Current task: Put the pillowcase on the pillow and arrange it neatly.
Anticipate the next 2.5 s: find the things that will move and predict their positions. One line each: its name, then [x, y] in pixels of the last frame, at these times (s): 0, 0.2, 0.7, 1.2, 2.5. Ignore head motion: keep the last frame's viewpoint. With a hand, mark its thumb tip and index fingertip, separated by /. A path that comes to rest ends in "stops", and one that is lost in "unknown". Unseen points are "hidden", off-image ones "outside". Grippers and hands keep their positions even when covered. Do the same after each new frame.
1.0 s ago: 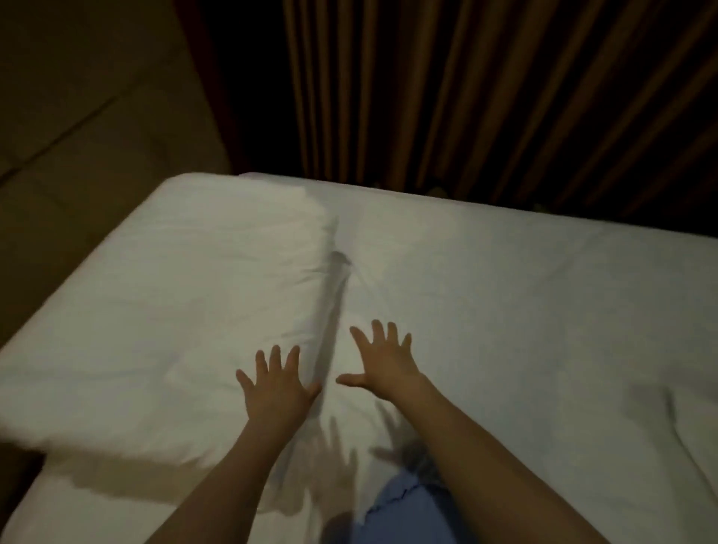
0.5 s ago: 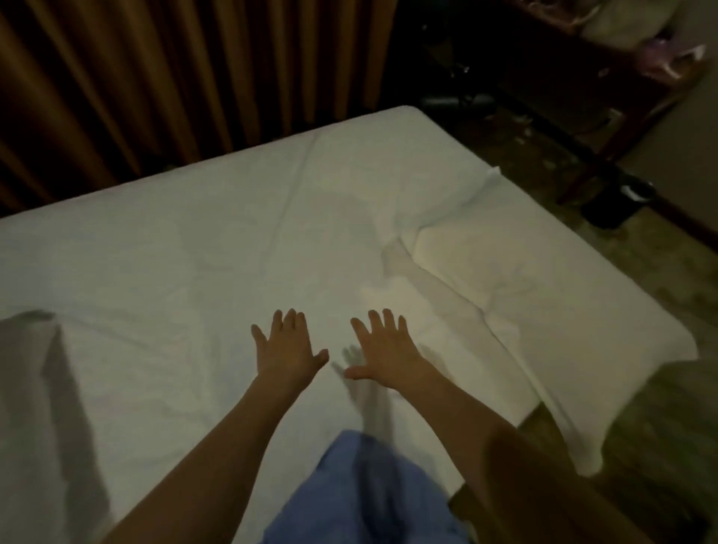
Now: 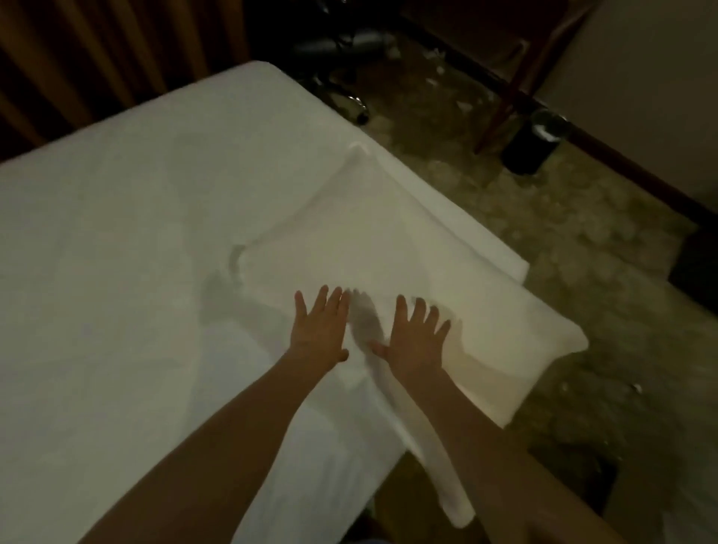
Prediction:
left hand: [350, 345]/[343, 283] [406, 299]/[424, 251] [377, 296]/[390, 286] [390, 271]/[389, 259] unknown
right hand: [366, 345]/[401, 297] [418, 330]/[454, 281] [428, 326]/[431, 307] [429, 290]/[434, 285] unknown

